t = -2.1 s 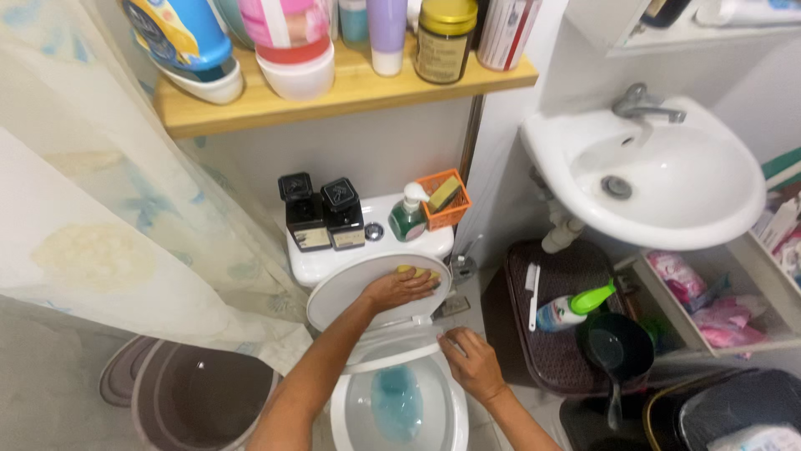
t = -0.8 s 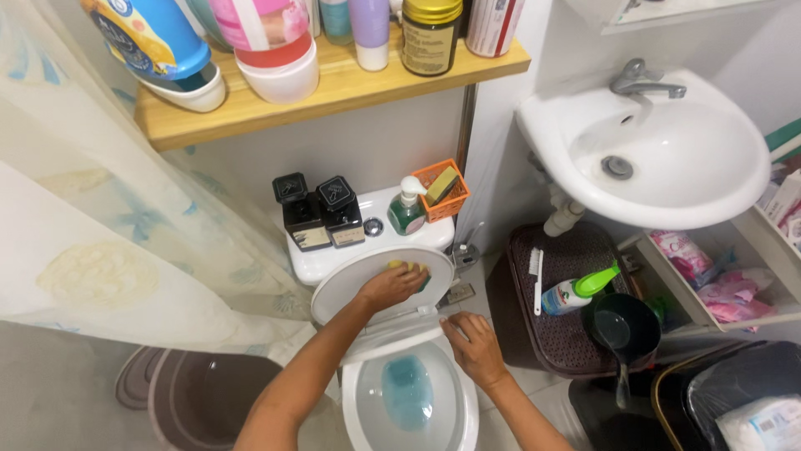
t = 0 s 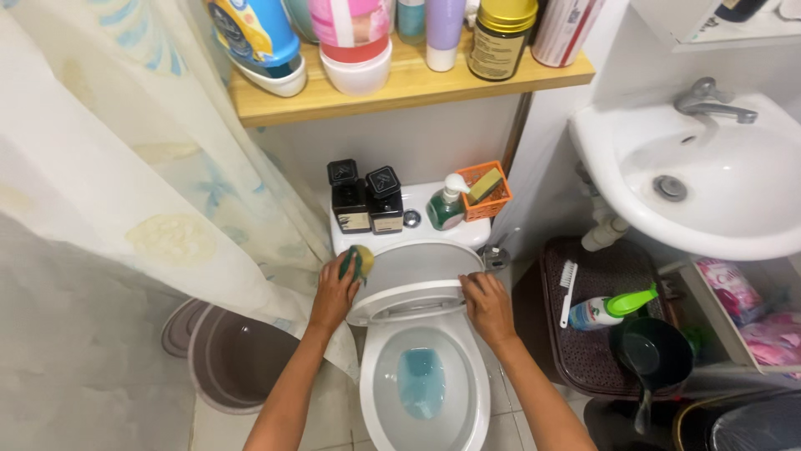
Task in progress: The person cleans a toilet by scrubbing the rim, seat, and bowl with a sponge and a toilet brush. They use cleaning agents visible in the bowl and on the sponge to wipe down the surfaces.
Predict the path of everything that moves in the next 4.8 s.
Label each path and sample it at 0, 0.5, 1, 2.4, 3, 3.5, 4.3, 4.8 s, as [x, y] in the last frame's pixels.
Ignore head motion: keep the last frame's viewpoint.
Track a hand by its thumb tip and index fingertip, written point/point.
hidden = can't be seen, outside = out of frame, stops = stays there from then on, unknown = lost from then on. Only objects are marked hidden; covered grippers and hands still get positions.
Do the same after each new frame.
yellow and green sponge: [357, 262] [421, 347] [497, 395] [383, 343] [406, 439] [494, 432] [481, 321] [432, 315]
white toilet seat ring: [411, 301] [420, 348] [428, 385] [440, 384] [439, 398] [439, 389] [436, 379] [438, 381]
left hand: [359, 283]/[354, 255] [407, 367]/[422, 335] [492, 407]/[511, 391] [382, 356]/[386, 336] outside/[411, 431] [491, 446]/[499, 417] [482, 333]/[488, 315] [428, 325]/[438, 306]
right hand: [465, 290]/[459, 277] [469, 353]/[469, 341] [481, 447]/[488, 448] [492, 441]/[497, 424] [486, 450]/[492, 438] [489, 442]/[499, 435] [493, 434]/[500, 424] [494, 435]/[502, 424]

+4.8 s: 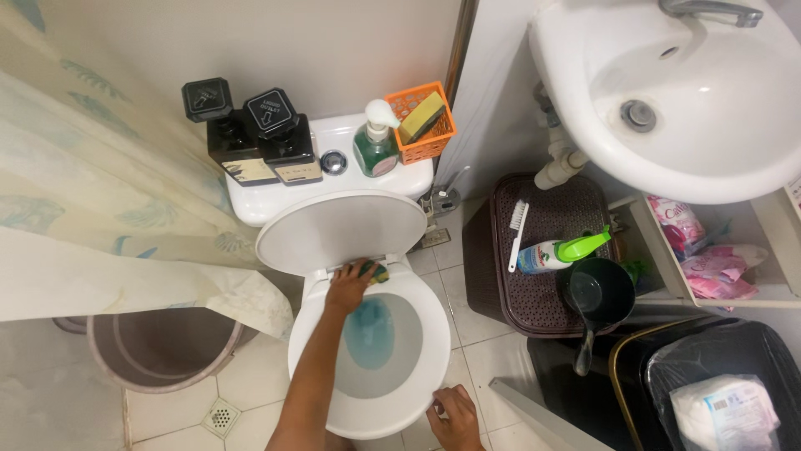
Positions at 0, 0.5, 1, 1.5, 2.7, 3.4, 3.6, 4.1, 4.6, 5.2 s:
yellow and green sponge: [369, 272] [325, 293] [305, 344] [345, 407] [423, 274] [357, 279] [340, 293] [313, 341] [378, 396] [445, 313]
left hand: [365, 283]/[377, 262] [324, 304]/[329, 284] [301, 356]/[308, 335] [340, 421]/[350, 398] [422, 285]/[429, 267] [358, 291]/[362, 272] [341, 304]/[345, 286] [312, 352]/[314, 333] [375, 413]/[377, 382] [446, 322]/[454, 304]

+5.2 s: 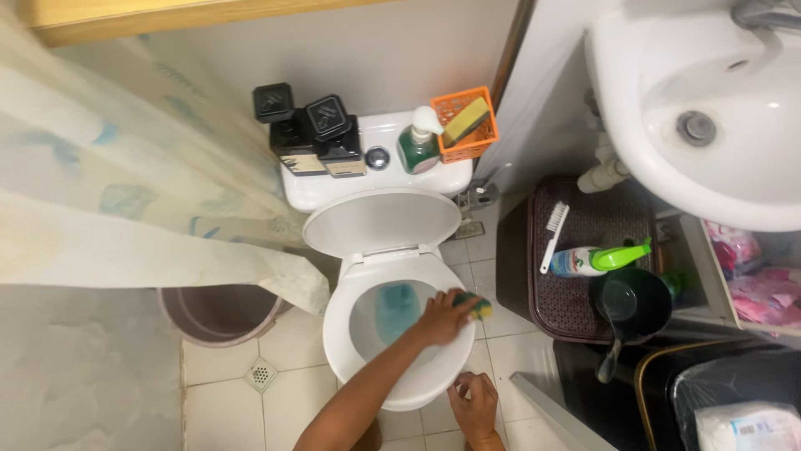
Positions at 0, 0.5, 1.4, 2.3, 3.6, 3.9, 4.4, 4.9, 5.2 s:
yellow and green sponge: [471, 306] [439, 268] [337, 290] [291, 226] [422, 262] [422, 245] [425, 356] [422, 253] [461, 280]
white toilet seat ring: [398, 330] [399, 329] [385, 303] [366, 247] hidden hidden hidden hidden hidden
white toilet lid: [382, 222] [382, 222] [382, 222] [376, 208] [395, 334] stops
left hand: [471, 315]/[481, 298] [436, 279]/[443, 261] [330, 296]/[336, 284] [293, 241]/[288, 218] [421, 273]/[428, 255] [429, 255]/[433, 239] [416, 370]/[432, 355] [432, 259]/[432, 249] [466, 287]/[473, 278]
right hand: [451, 382]/[462, 383] [453, 378]/[460, 365] [439, 322]/[441, 313] [417, 233]/[420, 190] [448, 398]/[448, 388] [453, 397]/[451, 388] [451, 400]/[450, 395] [450, 385]/[450, 379] [454, 394]/[452, 387]

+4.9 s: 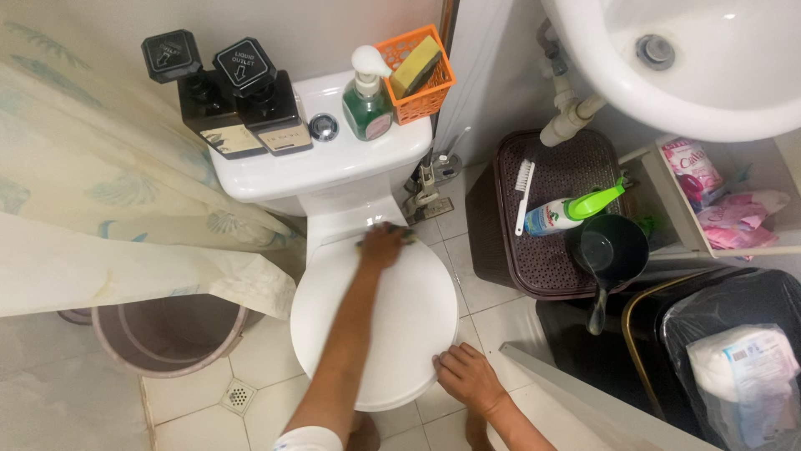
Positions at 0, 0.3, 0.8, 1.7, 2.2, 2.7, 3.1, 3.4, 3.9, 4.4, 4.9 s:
yellow and green sponge: [396, 236] [438, 257] [410, 351] [329, 261] [397, 242] [415, 255] [385, 175] [412, 176] [342, 214] [391, 169] [270, 205]
left hand: [406, 240]/[405, 230] [444, 264]/[451, 253] [412, 371]/[426, 350] [336, 267]/[335, 253] [404, 247]/[405, 234] [406, 269]/[430, 260] [400, 184]/[422, 163] [419, 184]/[433, 168] [356, 228]/[375, 208] [408, 186]/[435, 166] [270, 221]/[301, 195]
right hand: [439, 367]/[437, 361] [444, 376]/[440, 369] [438, 382]/[437, 376] [441, 385]/[438, 373] [442, 383]/[439, 369] [441, 383]/[440, 369] [436, 377]/[437, 365] [441, 376]/[442, 366] [440, 375]/[441, 366] [439, 375]/[439, 365] [435, 369]/[436, 356]

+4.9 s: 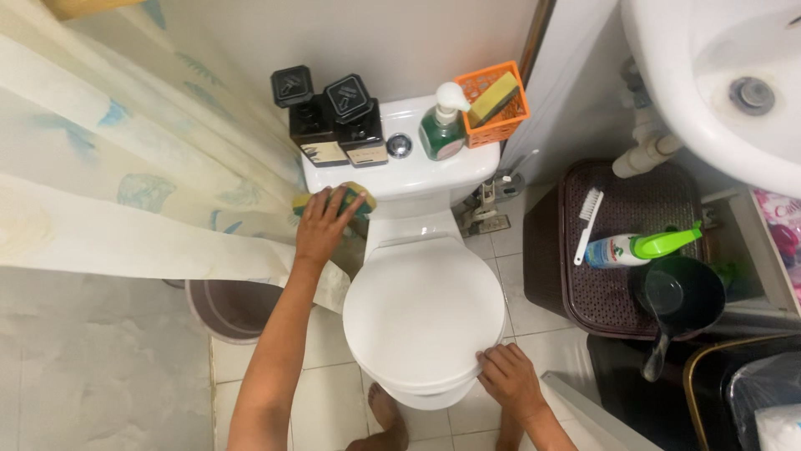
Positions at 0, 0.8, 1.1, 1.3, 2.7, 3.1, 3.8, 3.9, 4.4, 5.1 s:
yellow and green sponge: [335, 200] [317, 281] [364, 286] [365, 275] [465, 354] [373, 351] [369, 262] [371, 262] [458, 265] [406, 370]
white toilet lid: [424, 313] [396, 204] stops
left hand: [334, 215]/[364, 193] [328, 287]/[303, 262] [374, 295]/[364, 272] [377, 282]/[369, 263] [468, 364]/[481, 346] [381, 360]/[378, 336] [379, 261]/[367, 251] [383, 262]/[370, 251] [466, 271]/[460, 254] [407, 375]/[411, 358]
right hand: [477, 368]/[479, 354] [442, 196]/[450, 176] [434, 179]/[444, 156] [443, 191]/[453, 164] [510, 303]/[512, 296] [505, 321]/[508, 315] [505, 325]/[508, 320] [511, 328]/[513, 323] [523, 331]/[526, 327] [522, 338]/[523, 333]

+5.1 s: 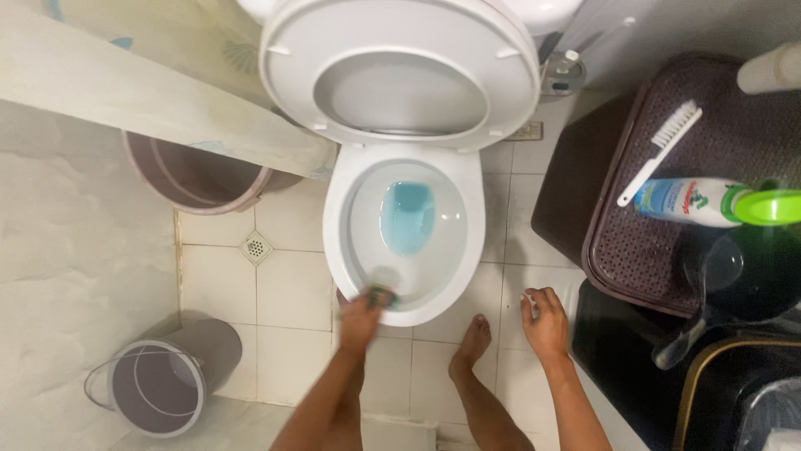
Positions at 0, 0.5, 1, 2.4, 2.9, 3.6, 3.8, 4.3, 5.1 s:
yellow and green sponge: [377, 298] [340, 175] [344, 168] [361, 305] [332, 264] [462, 285] [475, 226] [411, 193] [380, 272]
white scrub brush: [660, 153] [660, 153] [660, 153] [660, 153] [655, 130] [630, 137] [606, 156] [492, 201] [466, 146]
left hand: [376, 304]/[385, 286] [353, 181]/[342, 156] [351, 182]/[345, 158] [367, 331]/[367, 299] [341, 275]/[331, 251] [458, 298]/[476, 274] [467, 239]/[487, 216] [417, 207]/[409, 183] [367, 267]/[364, 249]
right hand: [522, 300]/[525, 293] [499, 294]/[502, 290] [507, 304]/[510, 300] [537, 250]/[540, 242] [605, 174]/[645, 145] [605, 165]/[620, 168] [584, 192]/[591, 184] [503, 222]/[504, 212] [505, 160]/[503, 150]

